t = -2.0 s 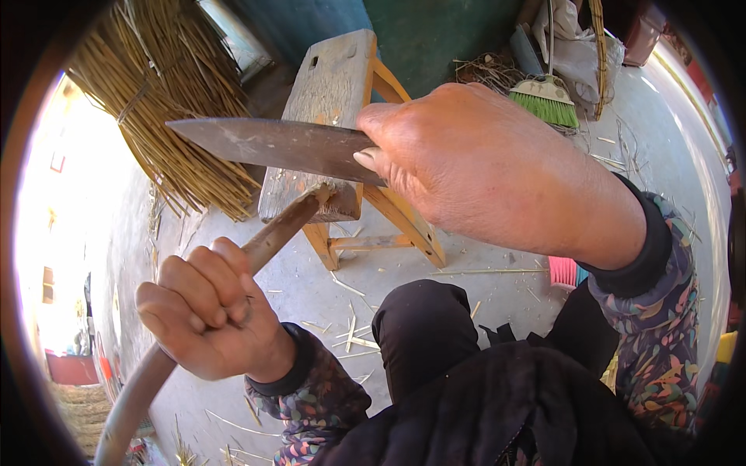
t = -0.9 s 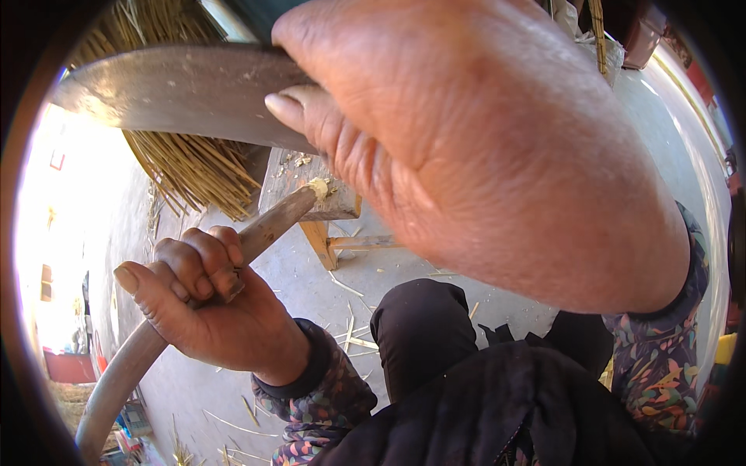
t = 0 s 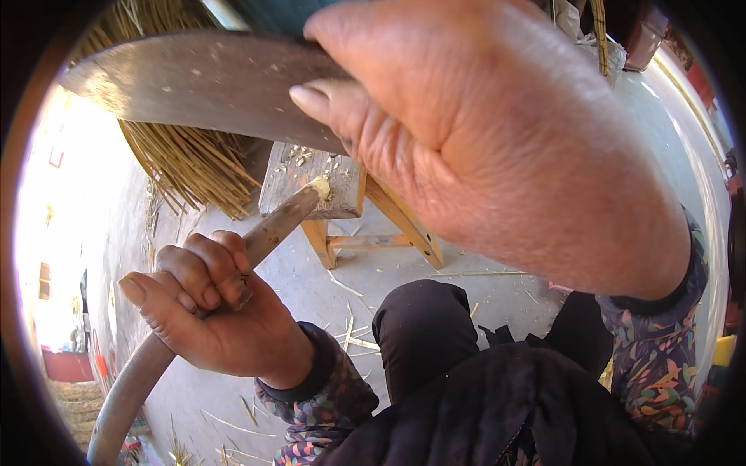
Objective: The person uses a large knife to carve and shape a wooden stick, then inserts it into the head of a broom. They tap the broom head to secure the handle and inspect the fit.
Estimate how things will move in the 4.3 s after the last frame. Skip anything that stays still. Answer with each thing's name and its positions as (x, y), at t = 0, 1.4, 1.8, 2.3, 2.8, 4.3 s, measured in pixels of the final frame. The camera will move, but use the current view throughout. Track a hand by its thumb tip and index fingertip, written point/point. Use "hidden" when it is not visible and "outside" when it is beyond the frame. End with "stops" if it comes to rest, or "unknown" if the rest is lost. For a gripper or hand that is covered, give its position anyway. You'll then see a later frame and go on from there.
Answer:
large metal cleaver: (210, 84) (244, 145) (180, 111) (258, 156) (464, 83) (683, 199)
long wooden stick: (181, 320) (182, 324) (182, 324) (189, 330) (317, 252) (561, 284)
left hand: (123, 284)/(188, 316) (130, 279)/(195, 311) (130, 283)/(195, 314) (142, 293)/(208, 319) (220, 419)/(289, 389) (585, 256)/(576, 249)
right hand: (317, 131)/(373, 125) (360, 166)/(380, 156) (357, 163)/(378, 150) (374, 175)/(400, 162) (537, 114)/(521, 176) (638, 240)/(641, 234)

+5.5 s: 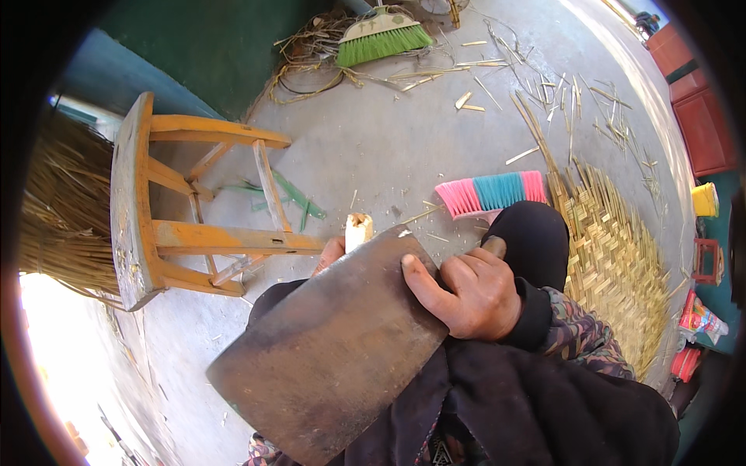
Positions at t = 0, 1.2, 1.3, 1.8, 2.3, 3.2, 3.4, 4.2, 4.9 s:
large metal cleaver: (338, 344) (318, 254) (321, 267) (324, 310) (325, 334) (338, 381) (341, 390) (340, 382) (349, 399)
long wooden stick: (358, 235) (343, 345) (341, 348) (350, 234) (359, 251) (369, 305) (370, 316) (369, 289) (368, 331)
left hand: (330, 223)/(364, 227) (338, 269)/(364, 275) (323, 276)/(350, 278) (314, 276)/(344, 276) (333, 251)/(363, 258) (393, 336)/(403, 317) (397, 352)/(408, 331) (380, 315)/(389, 295) (385, 357)/(394, 334)
right hand: (435, 287)/(405, 262) (440, 289)/(410, 260) (428, 302)/(407, 269) (416, 299)/(440, 278) (393, 321)/(408, 292) (411, 358)/(415, 320) (412, 370)/(414, 329) (406, 360)/(422, 327) (421, 378)/(428, 339)

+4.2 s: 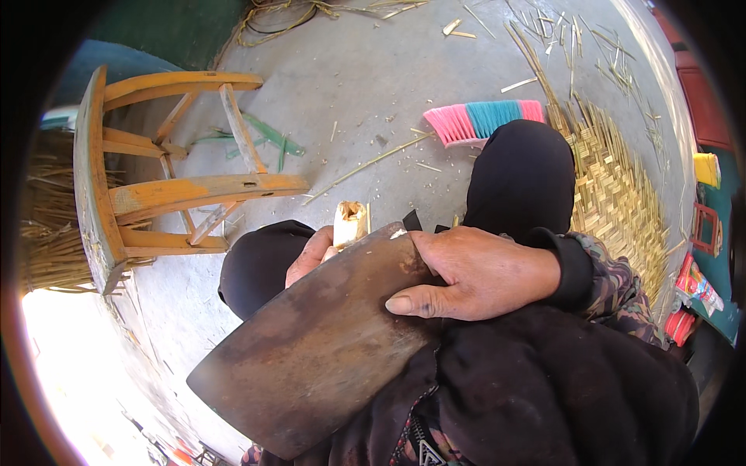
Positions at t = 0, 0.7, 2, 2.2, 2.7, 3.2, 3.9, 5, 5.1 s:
large metal cleaver: (321, 340) (333, 359) (330, 348) (331, 351) (336, 349) (325, 339) (342, 354) (340, 367) (340, 368)
long wooden stick: (351, 226) (352, 275) (343, 254) (353, 246) (342, 253) (354, 229) hidden (364, 274) (364, 276)
left hand: (365, 256)/(375, 231) (373, 304)/(384, 276) (357, 280)/(362, 253) (357, 257)/(361, 230) (343, 276)/(342, 246) (346, 231)/(341, 202) (374, 301)/(379, 268) (375, 305)/(349, 258) (373, 303)/(347, 257)
right hand: (395, 311)/(415, 267) (415, 332)/(422, 282) (409, 318)/(424, 272) (405, 321)/(425, 275) (416, 313)/(425, 266) (406, 307)/(417, 259) (427, 317)/(433, 269) (417, 336)/(432, 283) (417, 336)/(435, 284)

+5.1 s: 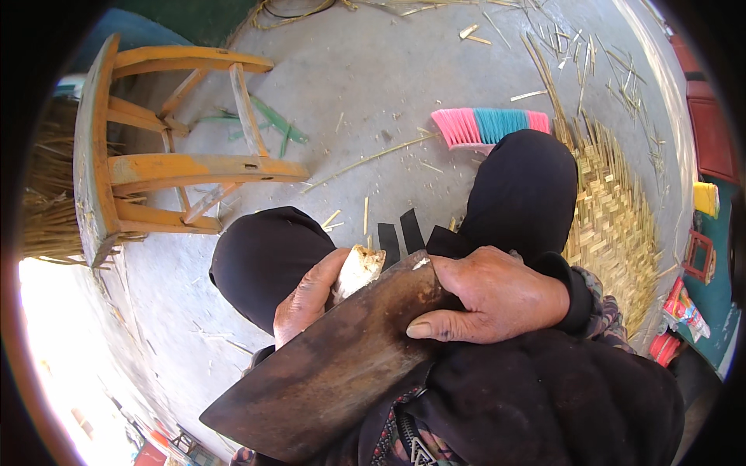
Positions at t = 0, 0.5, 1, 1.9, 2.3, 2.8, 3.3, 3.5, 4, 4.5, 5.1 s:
large metal cleaver: (330, 363) (330, 363) (321, 339) (329, 344) (337, 311) (324, 336) (323, 334) (325, 338) (329, 346) (329, 330) (322, 336)
long wooden stick: (360, 270) (348, 288) (349, 237) (346, 260) (344, 250) (342, 239) (344, 242) (345, 243) (349, 251) (339, 248) (346, 236)
left hand: (367, 299)/(345, 250) (353, 305)/(323, 261) (353, 262)/(336, 226) (372, 276)/(342, 248) (364, 301)/(350, 270) (351, 264)/(337, 238) (350, 279)/(357, 252) (346, 261)/(354, 239) (349, 256)/(356, 234) (339, 247)/(353, 231) (351, 260)/(361, 232)
right hand: (412, 335)/(431, 285) (426, 332)/(433, 285) (401, 311)/(430, 271) (409, 318)/(433, 281) (446, 293)/(433, 256) (397, 307)/(425, 273) (417, 302)/(426, 271) (403, 308)/(434, 274) (403, 317)/(426, 279) (413, 306)/(437, 268) (395, 311)/(426, 272)

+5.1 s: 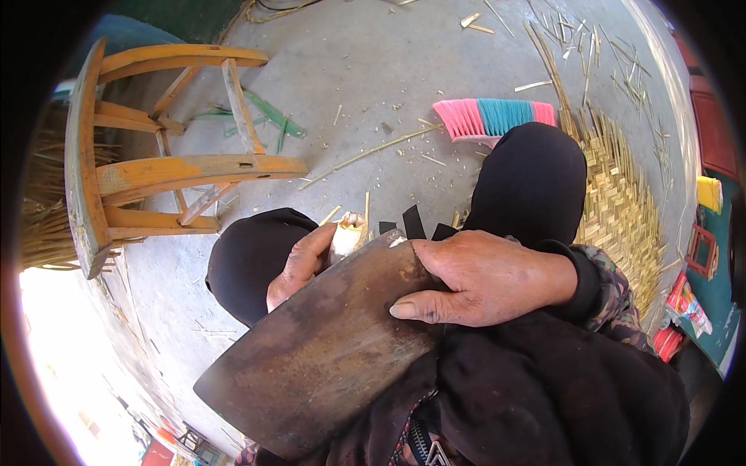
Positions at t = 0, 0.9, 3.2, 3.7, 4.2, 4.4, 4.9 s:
large metal cleaver: (324, 345) (334, 343) (71, 154) stops
long wooden stick: (347, 239) (347, 267) (327, 264) (357, 234) (384, 224) (386, 200) (343, 175)
pink and teal broom head: (494, 118) (494, 118) (494, 118) (494, 118) (483, 96) (534, 6) outside
left hand: (352, 265)/(363, 234) (345, 283)/(348, 254) (346, 269)/(327, 227) (381, 189)/(381, 184) (436, 127)/(438, 138) (435, 83)/(446, 104) (394, 1)/(427, 36)
right hand: (399, 319)/(431, 274) (434, 307)/(438, 264) (428, 32)/(448, 44) (490, 167)/(495, 180) (503, 114)/(491, 121) (551, 48)/(529, 41) outside

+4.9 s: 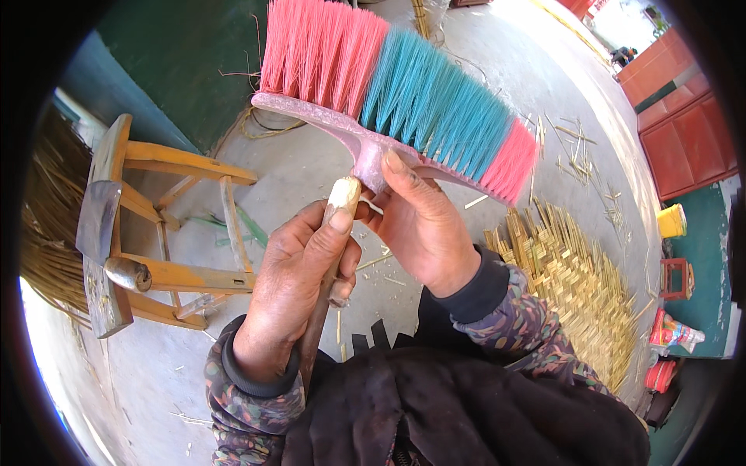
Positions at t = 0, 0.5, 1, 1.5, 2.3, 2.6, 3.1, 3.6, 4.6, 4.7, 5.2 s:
long wooden stick: (317, 315) (316, 315) (311, 333) (325, 251) (315, 342) (335, 300) (318, 273) (209, 288) (350, 59) (327, 78) (218, 71)
pink and teal broom head: (396, 105) (371, 100) (335, 100) (308, 111) (371, 114) (405, 94) (449, 46) hidden hidden hidden hidden
left hand: (344, 204)/(369, 215) (339, 208)/(369, 228) (340, 223)/(366, 240) (343, 243)/(335, 242) (314, 308)/(355, 326) (350, 298)/(359, 308) (353, 273)/(318, 278) unknown
right hand: (402, 152)/(370, 144) (394, 150)/(351, 150) (374, 174)/(335, 183) (344, 188)/(316, 186) (367, 168)/(276, 184) (359, 162)/(337, 187) (361, 96)/(327, 150) unknown

